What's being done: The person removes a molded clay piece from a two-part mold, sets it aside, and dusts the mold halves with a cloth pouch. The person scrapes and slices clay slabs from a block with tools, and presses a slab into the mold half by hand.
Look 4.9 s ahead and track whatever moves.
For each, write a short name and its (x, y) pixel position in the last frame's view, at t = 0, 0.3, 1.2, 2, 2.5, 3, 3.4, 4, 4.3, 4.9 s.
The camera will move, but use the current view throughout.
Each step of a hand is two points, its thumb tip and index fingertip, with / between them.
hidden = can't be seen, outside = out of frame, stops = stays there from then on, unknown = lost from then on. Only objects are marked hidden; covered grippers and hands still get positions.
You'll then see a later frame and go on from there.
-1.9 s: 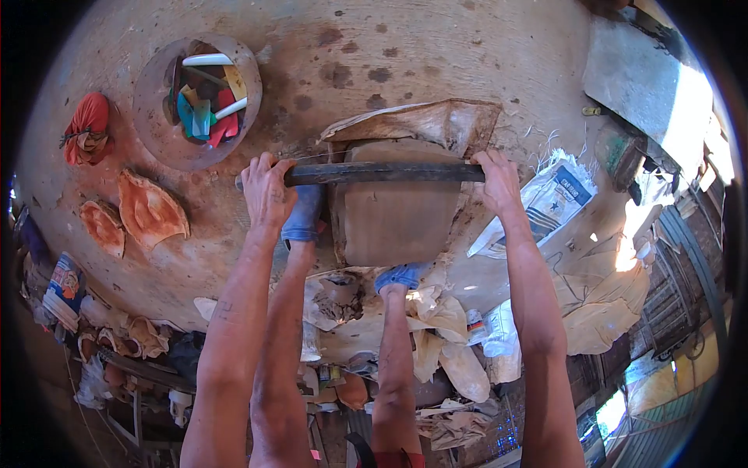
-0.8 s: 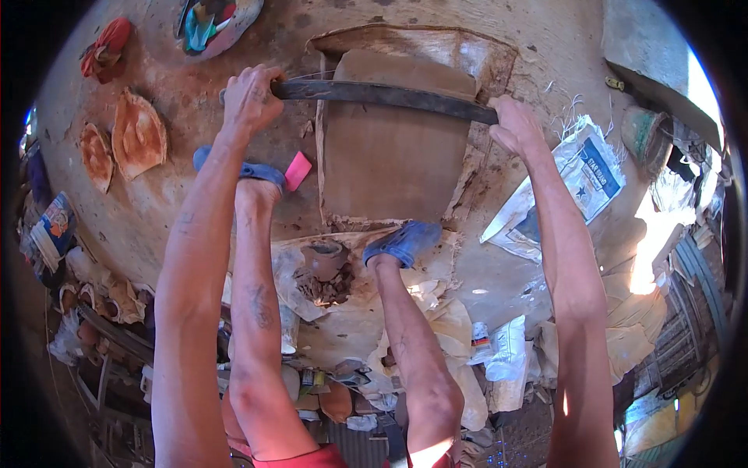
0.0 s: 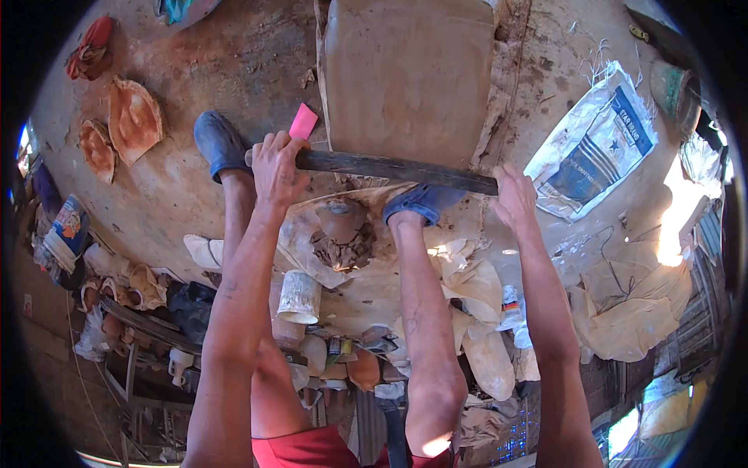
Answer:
black bow wire cutter: (392, 170) (386, 183) (392, 245) outside stops
smooth clay slab: (407, 80) (407, 80) (407, 80) (407, 80) (406, 86) (408, 91) (413, 86) (409, 138) (147, 221) (117, 136)
left hand: (298, 171)/(305, 148) (299, 177)/(307, 155) (302, 240)/(305, 216) (353, 162)/(360, 155) (384, 166)/(364, 161) (433, 197)/(431, 188) (399, 182)/(390, 118) (320, 263)/(369, 128) (105, 315)/(112, 277) (105, 156)/(108, 145)
right hand: (497, 197)/(499, 181) (480, 217)/(483, 200) (468, 257)/(472, 245) (458, 149)/(473, 144) (449, 152)/(457, 156) (445, 154)/(455, 153) (464, 143)/(471, 147) (519, 179)/(507, 152) (290, 193)/(288, 153) (124, 129)/(129, 115)

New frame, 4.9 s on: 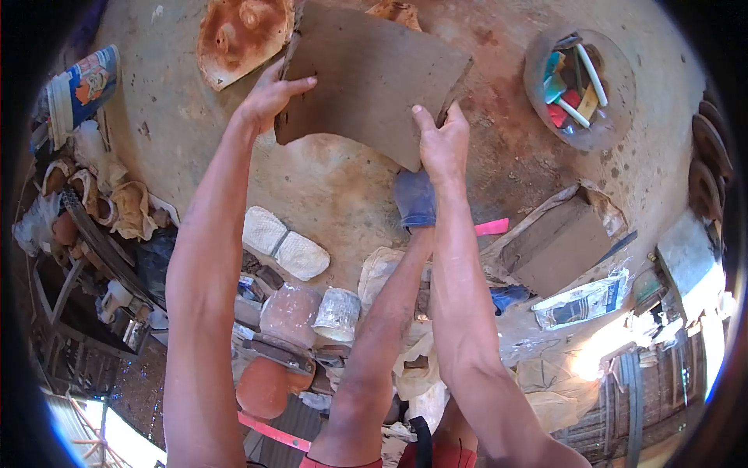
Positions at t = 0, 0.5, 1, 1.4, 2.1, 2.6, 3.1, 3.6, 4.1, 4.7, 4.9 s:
pink plastic scraper: (491, 227) (491, 227) (491, 227) (511, 215) (621, 146) (608, 243) (585, 207) (529, 271) (523, 278) (546, 270) (527, 287)
left hand: (318, 77)/(315, 61) (320, 71)/(310, 49) (327, 89)/(290, 68) (503, 292)/(512, 263) (514, 322)/(514, 298) (519, 325)/(518, 305) (516, 320)/(514, 301) (516, 322)/(514, 303) (506, 324)/(501, 309) (507, 332)/(501, 317) (509, 331)/(504, 316)
right hand: (417, 109)/(425, 95) (425, 101)/(445, 96) (489, 225)/(512, 229) (511, 216)/(527, 206) (624, 150)/(626, 149) (602, 246)/(603, 244) (589, 228)/(591, 217) (539, 286)/(542, 278) (528, 294)/(534, 283) (553, 288)/(557, 278) (536, 304)/(539, 295)

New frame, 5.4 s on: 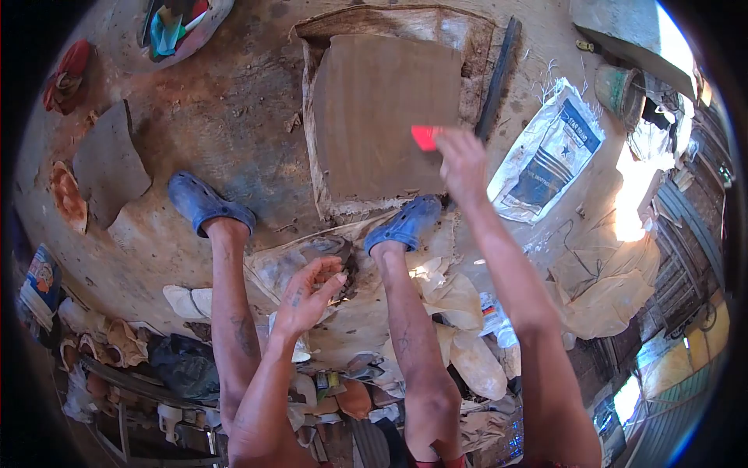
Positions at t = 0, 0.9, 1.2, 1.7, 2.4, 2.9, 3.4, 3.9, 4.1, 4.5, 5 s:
black bow wire cutter: (496, 88) (496, 88) (496, 88) (496, 88) (496, 88) (538, 158) (585, 217) (649, 203) (674, 189) (476, 44) outside
pink plastic scraper: (425, 137) (315, 186) (454, 188) (354, 43) (274, 230) stops
left hand: (342, 278)/(337, 263) (289, 251)/(291, 241) (293, 255)/(295, 242) (299, 257)/(302, 245) (307, 247)/(306, 238) (471, 208)/(458, 190) (580, 146)/(576, 148) (533, 293)/(532, 283) (532, 298)/(522, 285) (288, 79)/(323, 31) (257, 66)/(263, 42)
right hand: (449, 151)/(437, 135) (318, 208)/(318, 200) (440, 184)/(441, 187) (349, 58)/(351, 55) (409, 214)/(410, 215) (495, 203)/(493, 201) (488, 291)/(496, 292) (554, 282)/(550, 279) (563, 274)/(563, 271) (538, 172)/(549, 153) (492, 78)/(492, 60)

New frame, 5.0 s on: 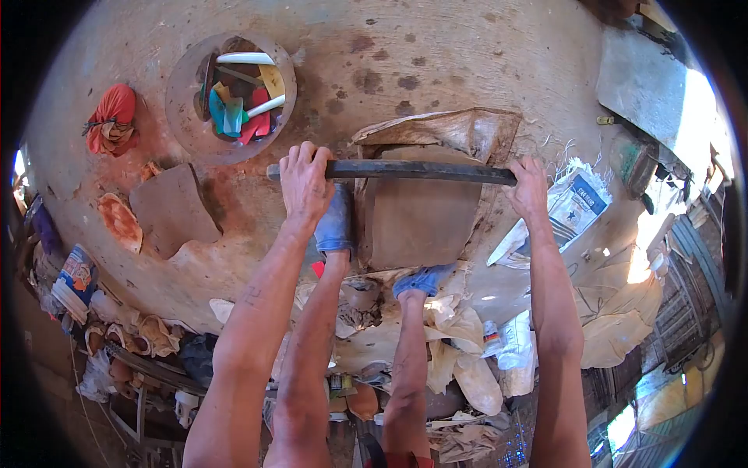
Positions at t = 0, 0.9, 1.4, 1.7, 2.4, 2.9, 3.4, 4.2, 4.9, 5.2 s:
black bow wire cutter: (403, 170) (397, 166) (400, 172) (398, 172) (401, 169) (405, 204) (405, 242) (396, 271) (512, 211) (509, 214)
left hand: (324, 178)/(330, 160) (315, 181)/(325, 156) (317, 186)/(327, 164) (316, 179)/(324, 159) (320, 185)/(328, 169) (333, 218)/(340, 203) (342, 251)/(349, 238) (346, 276)/(355, 262) (386, 282)/(352, 266) (389, 267)/(380, 257)
right hand: (507, 186)/(510, 171) (502, 179)/(495, 162) (502, 184)/(496, 165) (495, 190)/(492, 170) (496, 190)/(495, 178) (492, 222)/(493, 210) (483, 259)/(484, 248) (459, 292)/(462, 281) (471, 289)/(480, 286) (469, 265)/(487, 259)

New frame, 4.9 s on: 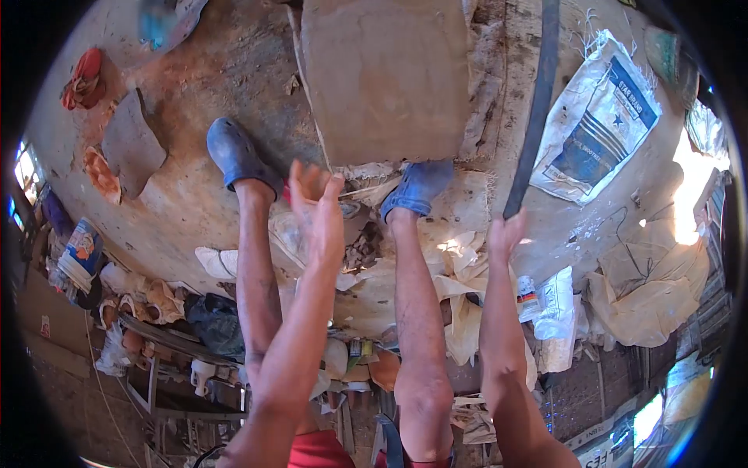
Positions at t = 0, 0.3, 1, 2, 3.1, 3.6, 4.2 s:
ridged clay slab: (386, 80) (386, 80) (387, 78) (142, 283) (92, 218) (104, 172) (104, 170)
left hand: (339, 175)/(296, 160) (351, 160)/(346, 154) (350, 154)/(348, 154) (137, 387)/(107, 333) (90, 246)/(93, 235) (102, 201)/(103, 191) (105, 196)/(105, 188)
right hand: (494, 212)/(506, 208) (483, 164)/(509, 158) (438, 139)/(449, 136) (219, 306)/(228, 231) (75, 209)/(74, 195) (86, 160)/(85, 147) (89, 161)/(86, 145)

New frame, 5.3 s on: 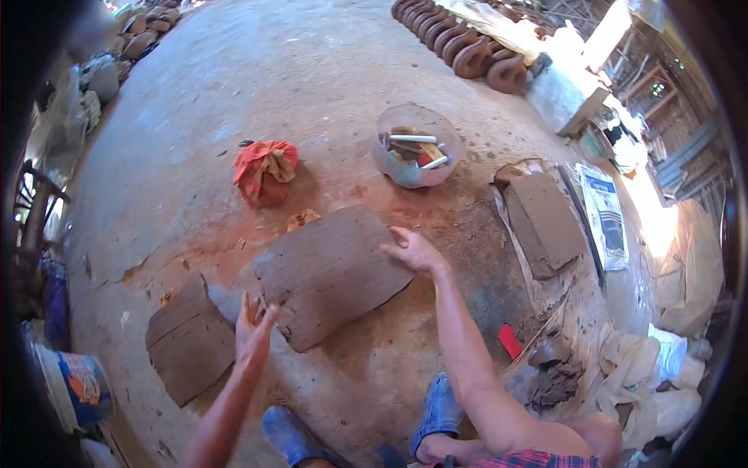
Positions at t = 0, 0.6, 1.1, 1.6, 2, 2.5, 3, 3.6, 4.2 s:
smooth clay slab: (333, 275) (343, 323) (349, 364) (350, 361) (349, 385) (347, 370) (351, 375) (351, 380) (348, 372)
large orange-dusted mold half: (304, 219) (324, 265) (321, 327) stops
left hand: (275, 307)/(244, 293) (295, 337)/(280, 316) (303, 384)/(271, 363) (288, 369)/(271, 352) (308, 381)/(289, 355) (303, 395)/(281, 365) (302, 392)/(269, 365) (310, 394)/(280, 365) (307, 392)/(273, 364)
right hand: (382, 239)/(393, 232) (393, 321)/(400, 299) (393, 370)/(393, 343) (395, 324)/(391, 315) (367, 364)/(368, 335) (395, 359)/(395, 330) (391, 358)/(411, 326) (314, 391)/(316, 332) (315, 343)/(316, 299)

